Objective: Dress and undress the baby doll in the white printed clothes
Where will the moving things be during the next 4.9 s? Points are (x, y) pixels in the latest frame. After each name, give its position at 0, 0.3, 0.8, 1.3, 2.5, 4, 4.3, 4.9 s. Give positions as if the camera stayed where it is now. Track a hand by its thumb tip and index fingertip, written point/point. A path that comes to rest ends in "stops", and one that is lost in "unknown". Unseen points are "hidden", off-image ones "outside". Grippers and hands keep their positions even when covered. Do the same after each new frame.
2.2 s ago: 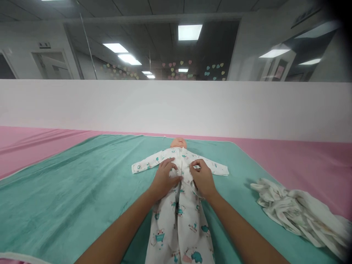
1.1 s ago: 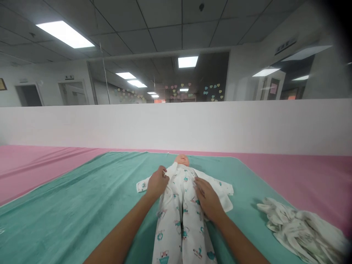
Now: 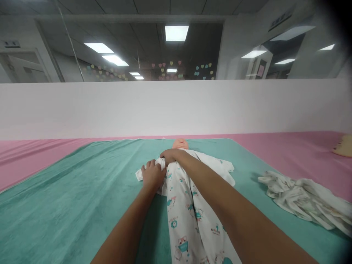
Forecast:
baby doll with white cloth body: (180, 150) (181, 151) (183, 151) (184, 152) (187, 158) (183, 159) (175, 159) (176, 157)
white printed baby shirt: (199, 163) (199, 163) (165, 178) (168, 180) (166, 182) (217, 175) (213, 177) (213, 177)
left hand: (165, 168)/(161, 170) (162, 167)/(161, 168) (158, 167)/(158, 171) (155, 169)/(153, 173) (153, 167)/(152, 172) (209, 170)/(206, 158) (200, 167)/(200, 159) (207, 164)/(206, 161)
right hand: (167, 168)/(161, 162) (165, 170)/(165, 161) (169, 170)/(168, 166) (172, 159)/(174, 156) (191, 157)/(188, 153) (238, 161)/(237, 165) (240, 162)/(240, 165) (242, 160)/(242, 165)

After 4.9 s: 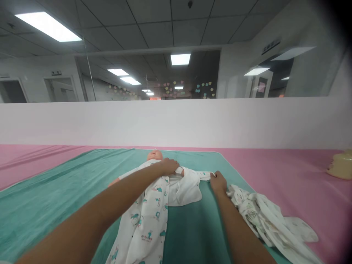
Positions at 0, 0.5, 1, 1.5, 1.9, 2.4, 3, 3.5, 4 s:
baby doll with white cloth body: (151, 166) (150, 165) (155, 170) (159, 173) stops
white printed baby pants: (145, 222) (145, 222) (145, 222) (145, 222) (140, 210) (140, 213) (139, 222) (136, 231) (138, 230)
left hand: (176, 174)/(177, 171) (175, 170)/(174, 167) (179, 168)/(178, 167) (140, 174)/(143, 173) (135, 179)/(140, 172) (133, 195)/(139, 168) (134, 193)/(141, 173) (134, 191)/(140, 180) (130, 207)/(131, 198)
right hand: (213, 173)/(213, 178) (212, 174)/(213, 178) (211, 171)/(210, 174) (171, 184)/(174, 170) (164, 198)/(172, 169) (162, 200)/(172, 169) (161, 200)/(170, 173) (161, 196)/(167, 175) (156, 215)/(165, 176)

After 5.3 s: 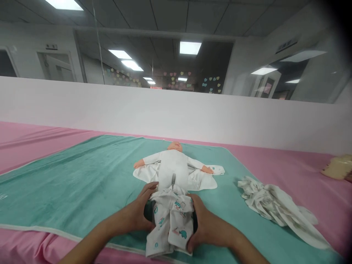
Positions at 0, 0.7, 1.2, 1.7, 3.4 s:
white printed baby pants: (171, 221) (169, 224) outside hidden hidden
left hand: (153, 231)/(159, 188) (159, 243)/(162, 227) outside unknown
right hand: (190, 246)/(184, 194) (179, 240)/(184, 221) outside unknown

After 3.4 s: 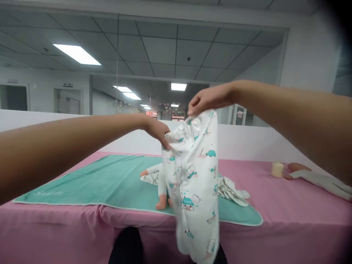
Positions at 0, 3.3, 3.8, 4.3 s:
white printed baby pants: (194, 180) (190, 180) (186, 197) (186, 197)
left hand: (170, 146)/(174, 143) (170, 156)/(169, 142) unknown
right hand: (189, 114)/(194, 116) (187, 163)/(188, 165) (190, 169)/(190, 170) (192, 173)/(191, 175)

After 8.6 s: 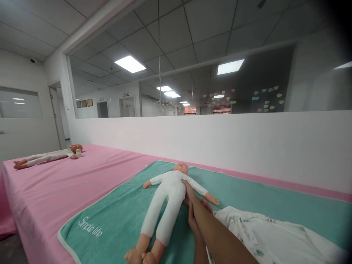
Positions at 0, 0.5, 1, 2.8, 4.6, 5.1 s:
white printed baby shirt: (275, 233) (275, 233) (275, 233) outside hidden hidden

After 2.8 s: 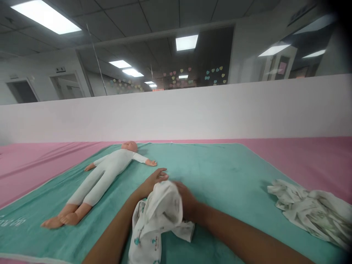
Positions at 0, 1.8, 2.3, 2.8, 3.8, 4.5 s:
right hand: (167, 199)/(163, 195) outside/(130, 257) (170, 205)/(167, 183) (205, 195)/(199, 182) (225, 173)/(219, 157) unknown

